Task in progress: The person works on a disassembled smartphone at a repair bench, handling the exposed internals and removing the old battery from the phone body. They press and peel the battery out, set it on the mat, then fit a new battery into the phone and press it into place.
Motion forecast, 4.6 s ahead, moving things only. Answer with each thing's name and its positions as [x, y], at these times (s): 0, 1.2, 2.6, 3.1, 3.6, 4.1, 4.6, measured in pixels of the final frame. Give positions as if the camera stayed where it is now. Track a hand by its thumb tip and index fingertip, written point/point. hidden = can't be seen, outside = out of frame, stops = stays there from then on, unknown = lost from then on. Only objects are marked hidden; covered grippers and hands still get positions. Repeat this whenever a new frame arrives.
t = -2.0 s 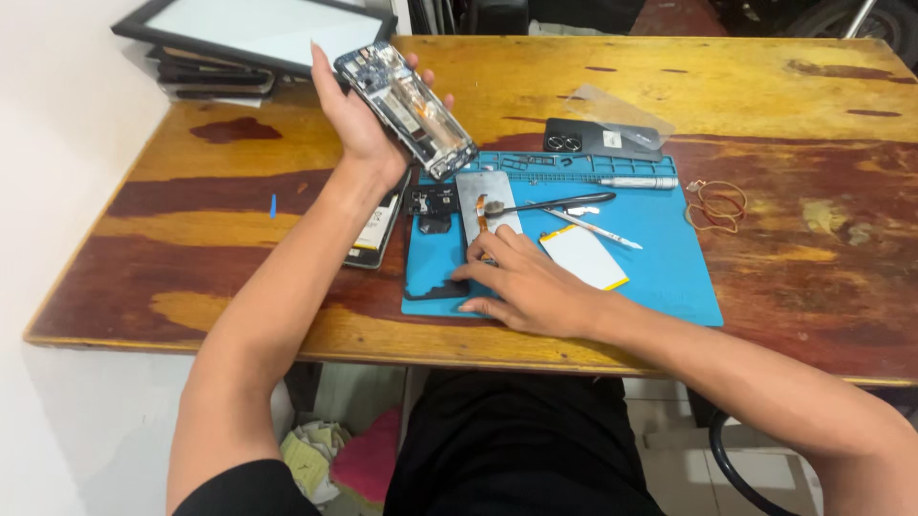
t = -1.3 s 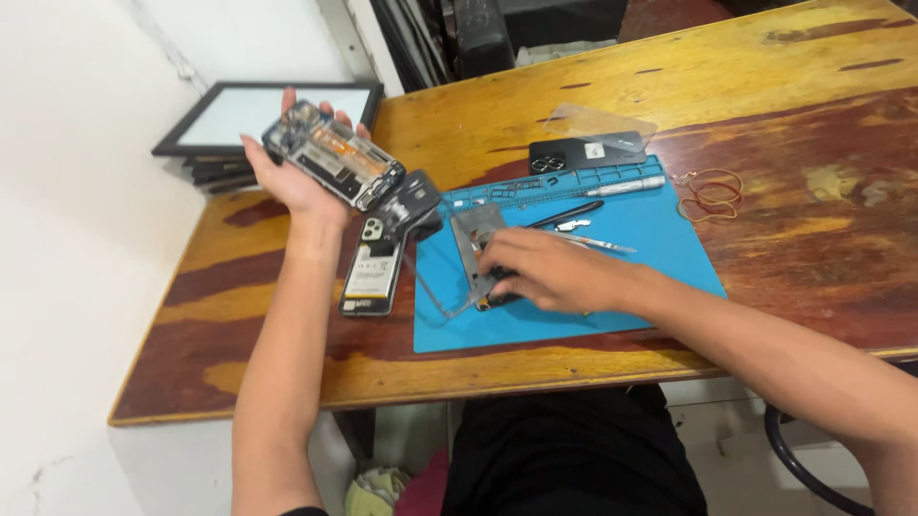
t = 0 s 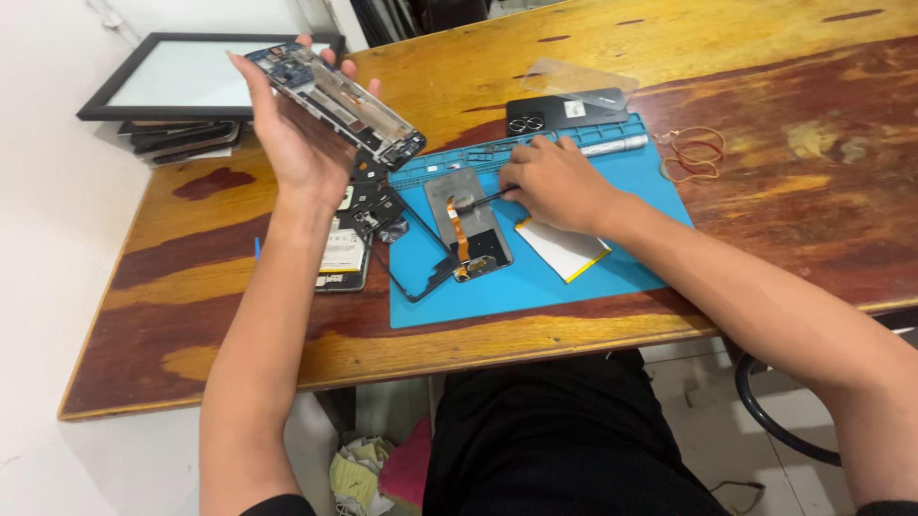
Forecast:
opened phone body with exposed internals: [336, 105] [351, 112] [365, 83] [366, 79] [363, 77] [347, 77] [405, 103]
phone display panel with orange flex cable: [468, 225] [464, 223] [466, 219] [469, 221] [458, 215] [486, 172] [537, 96]
black-handled brush: [495, 196] [627, 131] stops
left hand: [206, 26]/[308, 5] [239, 37]/[324, 21] [264, 37]/[296, 40] [272, 26]/[299, 20] [272, 26]/[292, 23] [284, 40]/[280, 43] [355, 81]/[348, 84]
right hand: [501, 196]/[497, 187] [460, 289]/[482, 194] [472, 283]/[487, 189] [453, 199]/[513, 193] [419, 220]/[462, 186] [433, 164]/[439, 156] [531, 133]/[547, 109]

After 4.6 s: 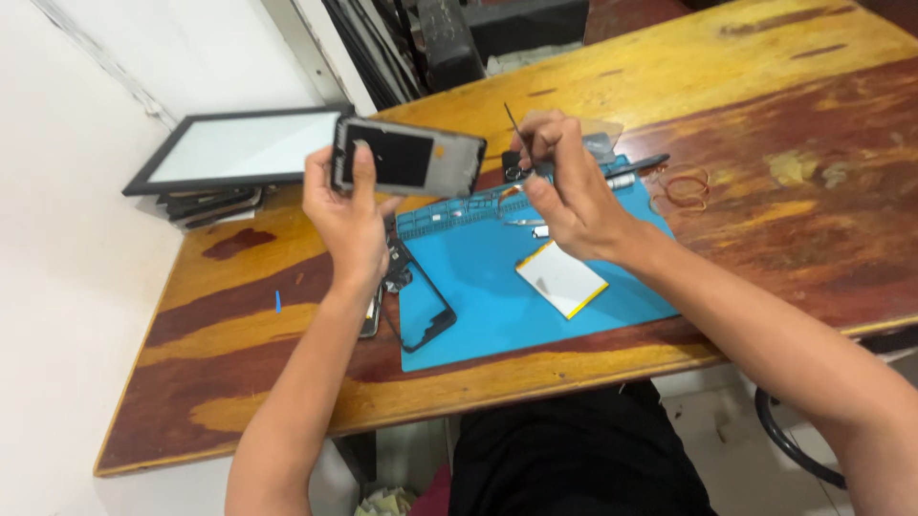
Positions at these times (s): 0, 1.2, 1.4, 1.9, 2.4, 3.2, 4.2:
opened phone body with exposed internals: [409, 159] [461, 187] [462, 188] [464, 190] [471, 178] [513, 186] [508, 206]
phone display panel with orange flex cable: [522, 151] [499, 188] [498, 191] [488, 199] [495, 193] [549, 275] [544, 289]
left hand: [362, 145]/[357, 147] [445, 172]/[439, 185] [433, 175]/[439, 181] [446, 182]/[453, 192] [444, 187]/[465, 171] [500, 217]/[489, 188] [494, 218]/[491, 209]
right hand: [525, 179]/[539, 156] [482, 233]/[494, 140] [479, 232]/[496, 140] [473, 239]/[490, 148] [477, 231]/[489, 136] [539, 138]/[483, 165] [529, 152]/[474, 182]

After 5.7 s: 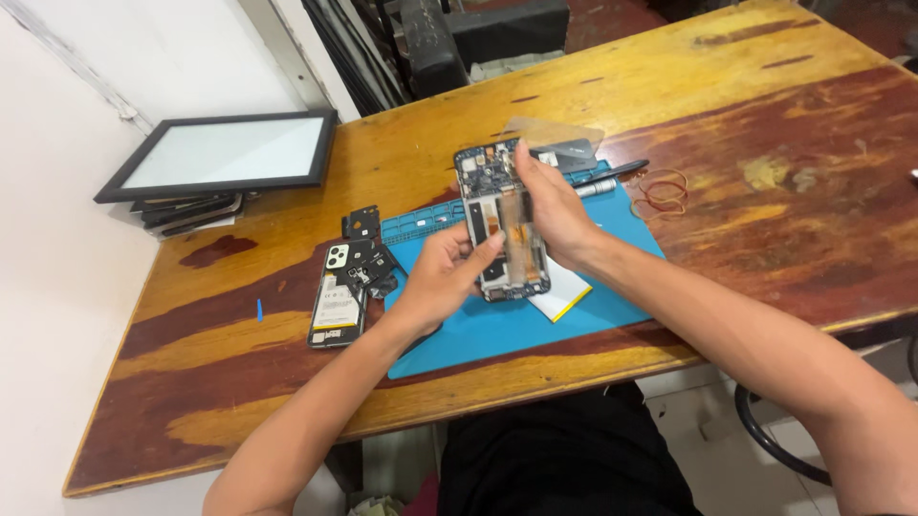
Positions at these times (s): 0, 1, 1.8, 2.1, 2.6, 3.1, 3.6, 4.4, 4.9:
opened phone body with exposed internals: [502, 219] [428, 219] [431, 223] [434, 224] [437, 233] [447, 230] [454, 224] stops
left hand: [496, 242]/[509, 238] [344, 189]/[387, 147] [420, 225]/[387, 156] [425, 250]/[390, 159] [437, 256]/[397, 191] [425, 237]/[423, 225] [436, 235]/[425, 222] [431, 227]/[425, 210] [435, 232]/[420, 220]
right hand: [516, 137]/[471, 166] [468, 285]/[437, 208] [470, 287]/[430, 207] [480, 290]/[424, 216] [487, 294]/[426, 226] [509, 275]/[435, 233] [506, 265]/[451, 222] stops

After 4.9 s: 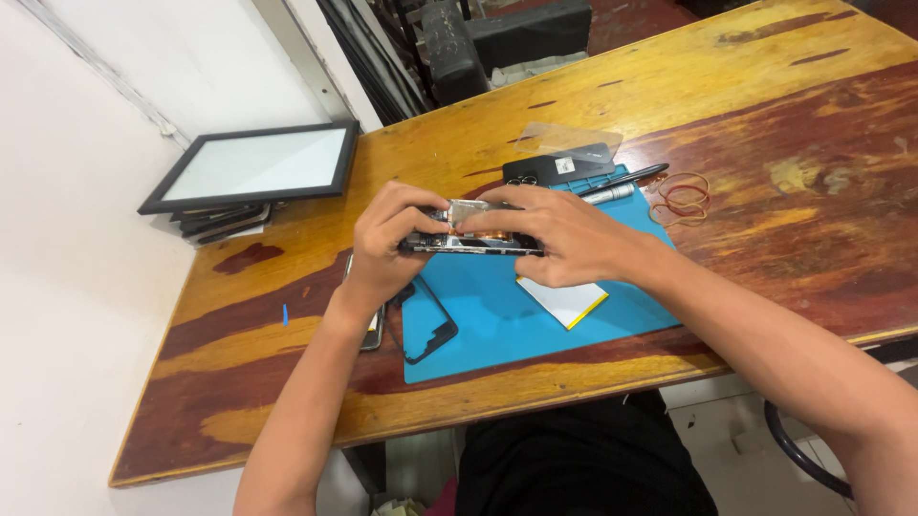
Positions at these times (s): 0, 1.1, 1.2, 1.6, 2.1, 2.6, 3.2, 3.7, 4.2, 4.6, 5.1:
left hand: [453, 238]/[437, 227] [467, 240]/[451, 234] [461, 239]/[455, 227] [461, 247]/[453, 232] [462, 246]/[455, 232] [460, 239]/[454, 228] [462, 236]/[454, 229] [468, 245]/[457, 232] [467, 242]/[455, 231] [468, 247]/[452, 236] [469, 244]/[460, 230]
right hand: [529, 269]/[464, 226] [541, 266]/[479, 230] [541, 265]/[480, 232] [541, 265]/[481, 231] [538, 265]/[480, 232] [543, 260]/[481, 232] [543, 259]/[480, 229] [541, 259]/[476, 231] [540, 264]/[476, 231] [543, 262]/[480, 230] [547, 258]/[481, 229]

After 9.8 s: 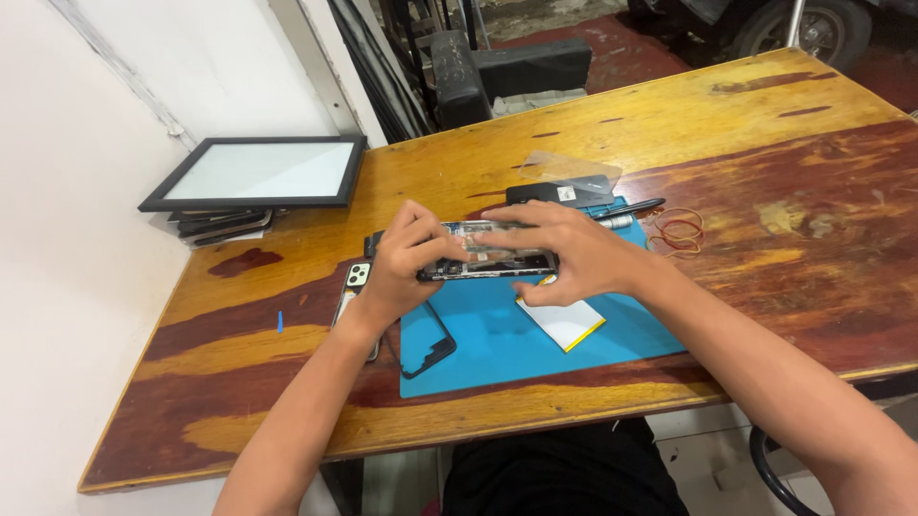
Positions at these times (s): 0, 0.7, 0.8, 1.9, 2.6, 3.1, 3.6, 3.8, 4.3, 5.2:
opened phone body with exposed internals: [486, 251] [482, 235] [479, 228] [490, 235] [505, 260] [487, 247] [481, 244] [483, 247] [485, 250] [494, 262]
left hand: [451, 267]/[464, 253] [445, 248]/[451, 237] [451, 232]/[441, 211] [483, 233]/[491, 228] [499, 261]/[506, 243] [482, 246]/[486, 233] [475, 242]/[480, 231] [478, 245]/[484, 232] [480, 249]/[488, 237] [492, 264]/[498, 242]
right hand: [525, 291]/[481, 245] [513, 271]/[529, 259] [511, 266]/[533, 255] [510, 221]/[506, 212] [504, 226]/[504, 235] [508, 212]/[506, 234] [507, 215]/[497, 227] [508, 216]/[499, 227] [512, 219]/[507, 236] [502, 229]/[529, 249]

